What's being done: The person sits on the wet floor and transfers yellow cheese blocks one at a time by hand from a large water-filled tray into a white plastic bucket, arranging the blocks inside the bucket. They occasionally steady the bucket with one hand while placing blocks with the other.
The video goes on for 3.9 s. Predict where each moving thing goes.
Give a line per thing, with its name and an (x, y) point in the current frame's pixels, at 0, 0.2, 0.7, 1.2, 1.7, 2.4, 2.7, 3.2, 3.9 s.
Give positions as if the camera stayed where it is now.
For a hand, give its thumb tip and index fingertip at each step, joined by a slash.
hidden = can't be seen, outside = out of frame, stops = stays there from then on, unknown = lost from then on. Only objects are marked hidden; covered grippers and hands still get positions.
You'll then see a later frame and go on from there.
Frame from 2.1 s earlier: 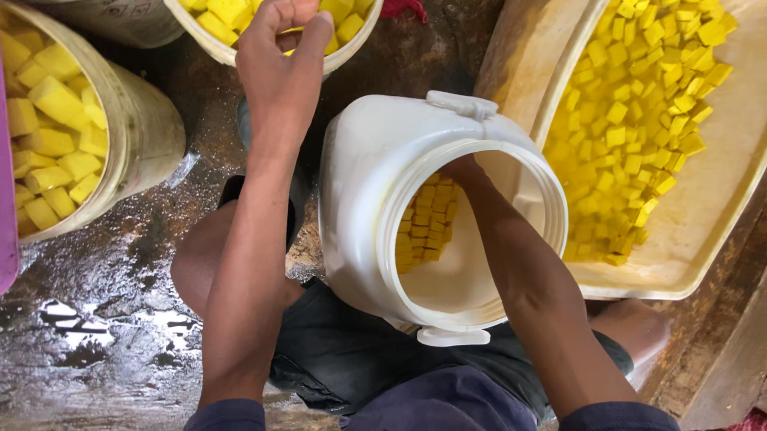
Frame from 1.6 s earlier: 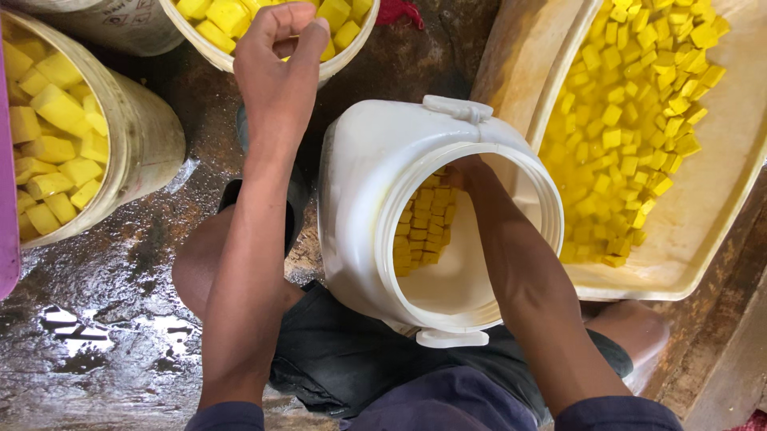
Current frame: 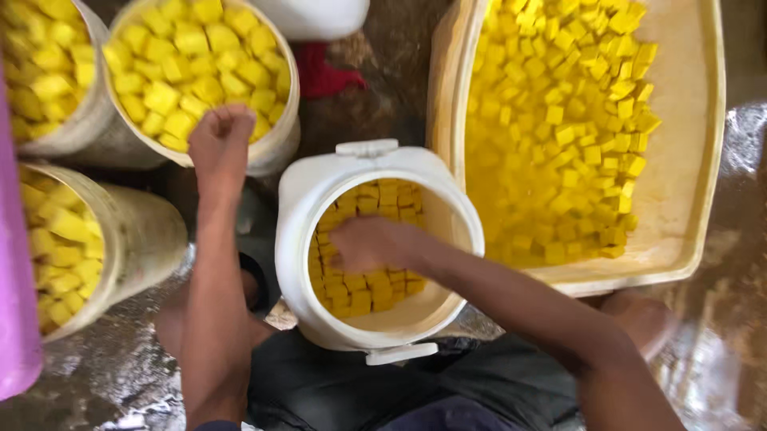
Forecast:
handful of yellow cheese blocks: hidden hidden hidden hidden hidden (612, 153) (602, 153) (578, 131) (556, 104)
left hand: (246, 116)/(244, 113) (281, 117)/(282, 99) (349, 128)/(317, 108) (415, 73)/(378, 97) (495, 77)/(444, 78) (455, 90)/(431, 101) (456, 90)/(433, 100) (459, 89)/(435, 100) (461, 88)/(439, 100)
right hand: (345, 266)/(355, 251) (393, 187)/(363, 166) unknown

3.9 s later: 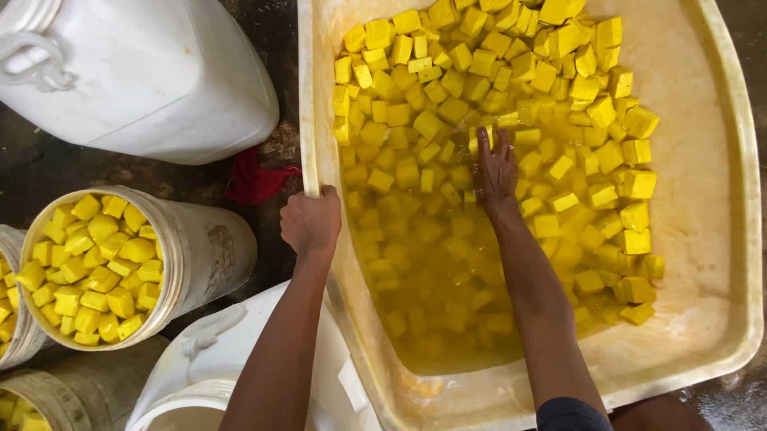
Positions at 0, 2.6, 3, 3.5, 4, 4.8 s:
right hand: (477, 159)/(482, 119) (324, 333)/(336, 319) (316, 340)/(327, 337) (311, 352)/(319, 364) (265, 416)/(271, 403) (453, 205)/(455, 196)

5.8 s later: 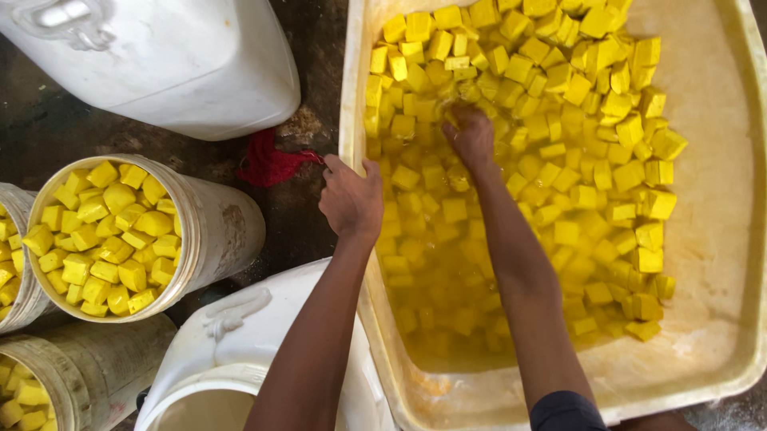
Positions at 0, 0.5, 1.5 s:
handful of yellow cheese blocks: (455, 114) (446, 106) (415, 119)
right hand: (439, 116)/(450, 100) (428, 113)/(445, 85) (401, 117)/(428, 99)

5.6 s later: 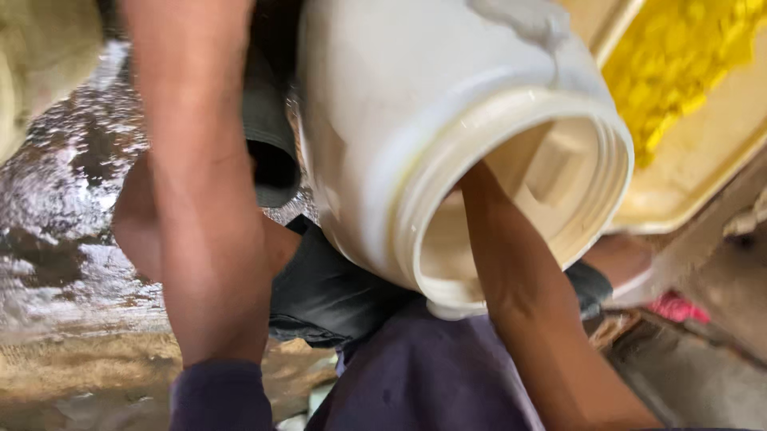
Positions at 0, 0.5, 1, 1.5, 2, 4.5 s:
right hand: (420, 159)/(415, 147) (429, 185)/(427, 178) (430, 133)/(423, 120) (626, 176)/(625, 163) (566, 132)/(572, 118) (425, 182)/(417, 179)

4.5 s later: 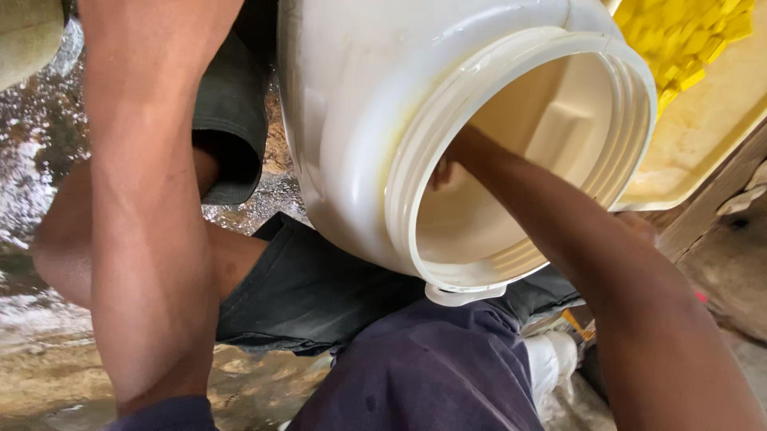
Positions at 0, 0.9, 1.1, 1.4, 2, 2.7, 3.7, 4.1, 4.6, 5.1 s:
right hand: (411, 165)/(403, 163) (418, 164)/(415, 163) (412, 138)/(406, 131) (640, 147)/(632, 121) (581, 74)/(587, 61) outside outside outside outside outside

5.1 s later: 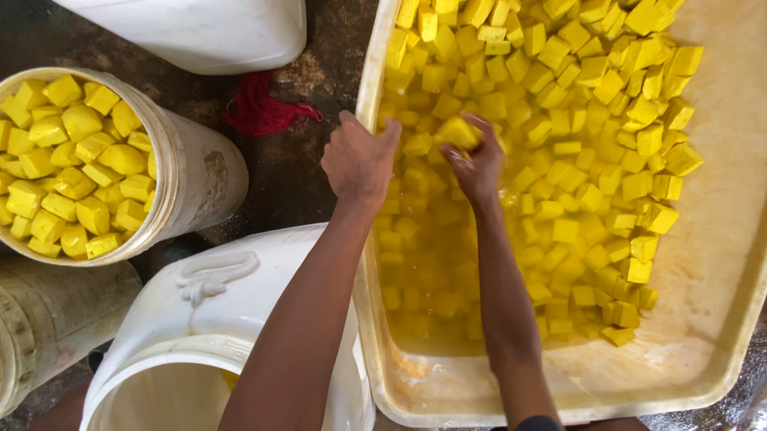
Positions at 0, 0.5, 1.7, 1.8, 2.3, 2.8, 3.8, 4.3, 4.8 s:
handful of yellow cheese blocks: (458, 134) (409, 147) hidden hidden (493, 125) (360, 324) hidden hidden hidden
left hand: (393, 121)/(361, 134) (392, 121)/(362, 137) (384, 104)/(350, 113) (383, 100)/(353, 111) (394, 90)/(353, 79) unknown
right hand: (444, 146)/(465, 118) (410, 179)/(405, 139) (413, 67)/(468, 57) (411, 66)/(468, 54) (502, 127)/(482, 106) (369, 350)/(367, 272) (320, 253)/(342, 218) (313, 242)/(338, 216) (318, 231)/(334, 218)

